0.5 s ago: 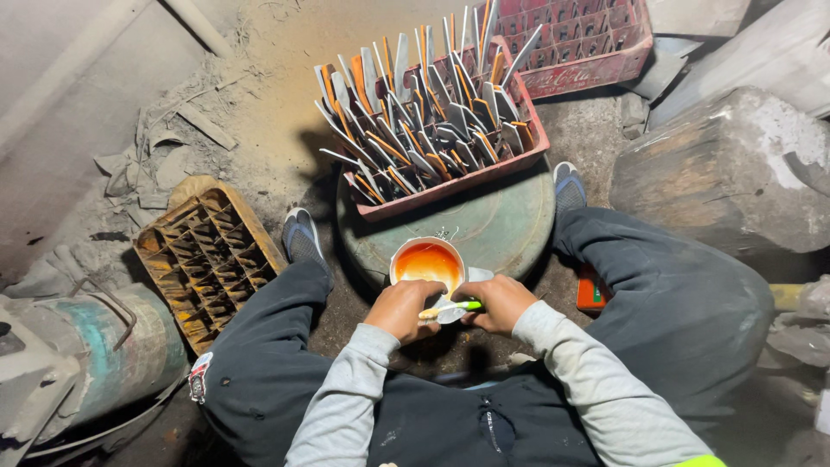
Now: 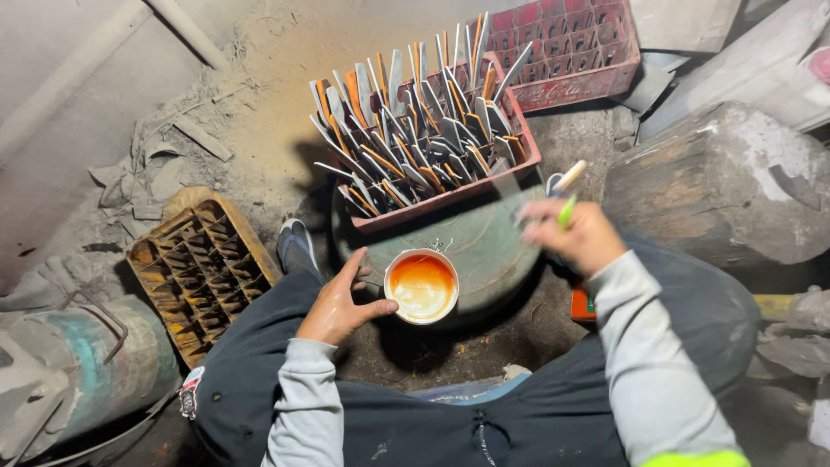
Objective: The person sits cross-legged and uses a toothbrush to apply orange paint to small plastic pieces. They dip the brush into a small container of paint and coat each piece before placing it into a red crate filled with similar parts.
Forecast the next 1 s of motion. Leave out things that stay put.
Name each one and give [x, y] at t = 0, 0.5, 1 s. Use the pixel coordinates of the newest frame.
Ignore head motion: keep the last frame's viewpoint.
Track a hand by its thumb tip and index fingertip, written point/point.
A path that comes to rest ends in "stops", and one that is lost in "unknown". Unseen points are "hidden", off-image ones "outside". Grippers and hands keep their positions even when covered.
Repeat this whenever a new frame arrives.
green and white toothbrush: [568, 205] [571, 93] [543, 126]
flat gray blade-shaped piece: [510, 195] [530, 97] [519, 130]
left hand: [393, 309]/[360, 252] [403, 317]/[383, 259] [405, 320]/[388, 259]
right hand: [528, 236]/[521, 219] [543, 123]/[531, 119] [529, 157]/[527, 147]

